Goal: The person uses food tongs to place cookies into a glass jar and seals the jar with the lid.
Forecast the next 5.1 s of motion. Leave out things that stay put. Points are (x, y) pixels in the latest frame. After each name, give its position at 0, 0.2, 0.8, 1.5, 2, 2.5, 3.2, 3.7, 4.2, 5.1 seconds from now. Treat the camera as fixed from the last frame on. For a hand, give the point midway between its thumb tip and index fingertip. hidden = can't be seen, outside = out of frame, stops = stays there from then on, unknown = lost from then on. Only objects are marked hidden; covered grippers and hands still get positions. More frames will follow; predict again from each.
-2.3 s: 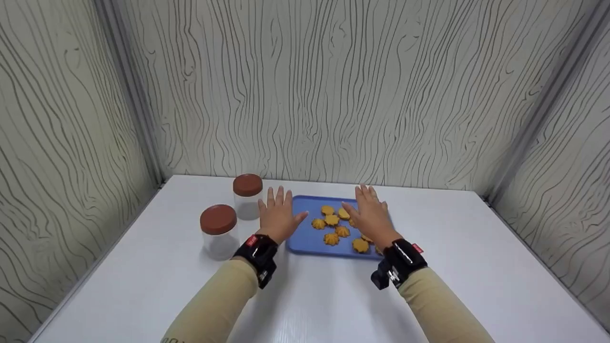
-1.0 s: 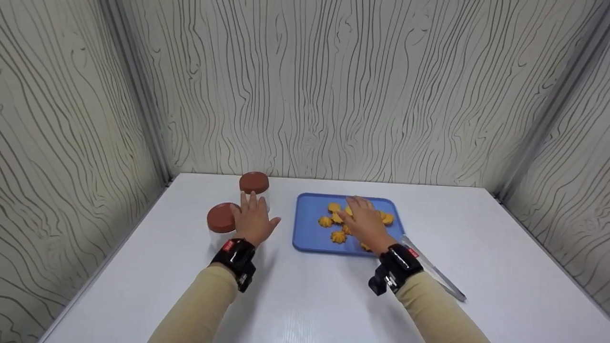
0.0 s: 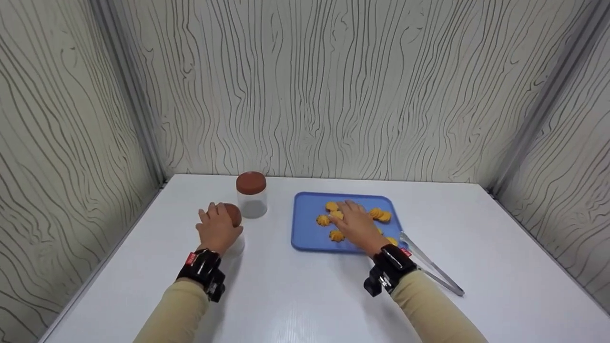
clear glass jar: (230, 239) (230, 239) (241, 232) (247, 233) (253, 233) (261, 233) (266, 233) stops
red-brown jar lid: (227, 214) (227, 215) (237, 212) (243, 212) (251, 212) (260, 212) (265, 211) stops
left hand: (238, 224) (238, 225) (246, 220) (252, 228) (259, 229) (267, 228) (273, 229) stops
right hand: (341, 218) (341, 220) (339, 221) (335, 225) (328, 225) (316, 226) (300, 225) (282, 221) (271, 219) (266, 221)

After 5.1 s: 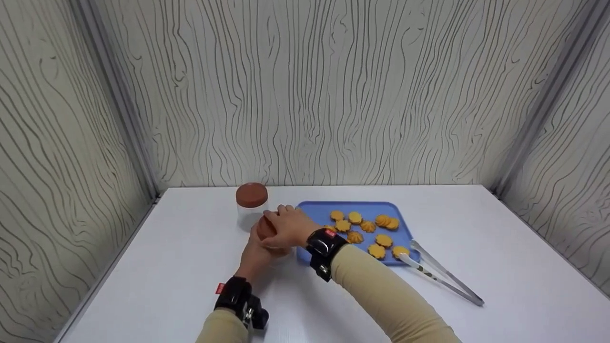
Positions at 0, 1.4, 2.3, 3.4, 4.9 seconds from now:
red-brown jar lid: (274, 227) (274, 229) (276, 229) (291, 223) (337, 219)
right hand: (271, 235) (266, 241) (276, 248) (290, 239) (334, 230)

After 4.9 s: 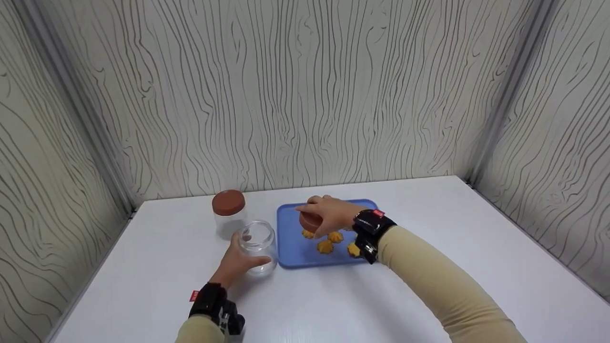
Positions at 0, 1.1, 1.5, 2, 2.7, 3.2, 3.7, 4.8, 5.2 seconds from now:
red-brown jar lid: (315, 220) (341, 219) (346, 218) (357, 218) (383, 215) (397, 216) (404, 218) (414, 234) (413, 239)
right hand: (312, 231) (340, 229) (346, 229) (356, 229) (382, 225) (395, 226) (401, 226) (410, 242) (409, 245)

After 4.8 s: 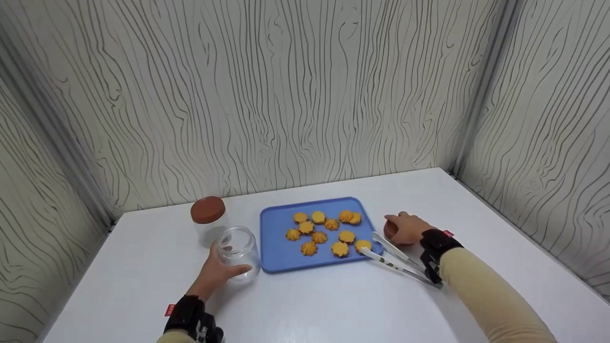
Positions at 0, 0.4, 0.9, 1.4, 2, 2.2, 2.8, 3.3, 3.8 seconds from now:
white-tipped food tongs: (403, 263) (403, 263) (403, 263) (403, 263) (403, 263) (403, 263) (402, 263) (399, 261) (395, 253)
right hand: (394, 238) (394, 241) (396, 237) (394, 246) (392, 255) (393, 259) (402, 267) (396, 266) (393, 261)

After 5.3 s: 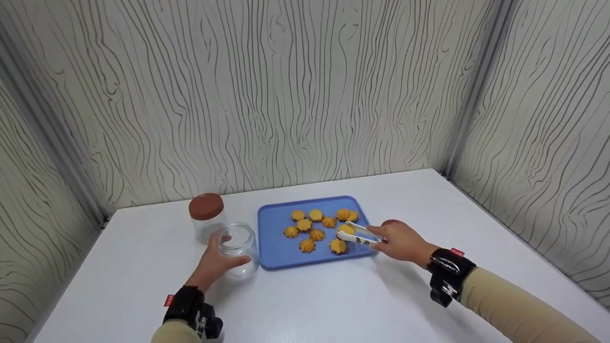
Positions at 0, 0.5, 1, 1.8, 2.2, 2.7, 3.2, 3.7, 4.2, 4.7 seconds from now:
white-tipped food tongs: (379, 241) (371, 241) (358, 237) (347, 234) (339, 234) (331, 233) (319, 232) (309, 233) (302, 234) (295, 235)
yellow flower-shaped cookie: (346, 231) (337, 229) (323, 228) (313, 224) (304, 224) (296, 223) (285, 222) (275, 224) (267, 225) (260, 226)
right hand: (377, 246) (367, 246) (354, 243) (344, 240) (336, 239) (329, 238) (318, 237) (309, 237) (300, 240) (293, 240)

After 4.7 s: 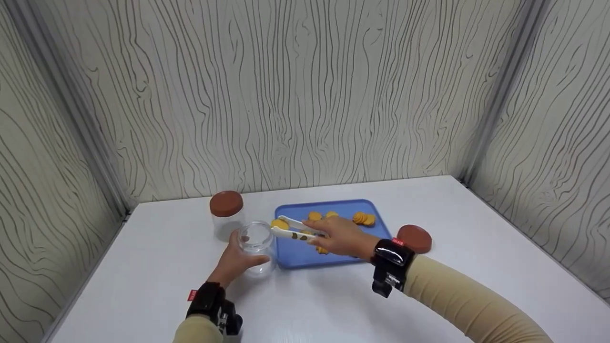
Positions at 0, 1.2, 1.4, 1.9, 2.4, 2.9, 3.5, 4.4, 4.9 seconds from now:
white-tipped food tongs: (315, 235) (300, 235) (307, 234) (325, 234) (333, 237) (342, 240) (348, 249) (354, 252) (353, 252)
yellow flower-shaped cookie: (279, 225) (255, 256) stops
right hand: (313, 240) (298, 240) (306, 240) (324, 240) (331, 242) (341, 246) (348, 252) (350, 258) (350, 258)

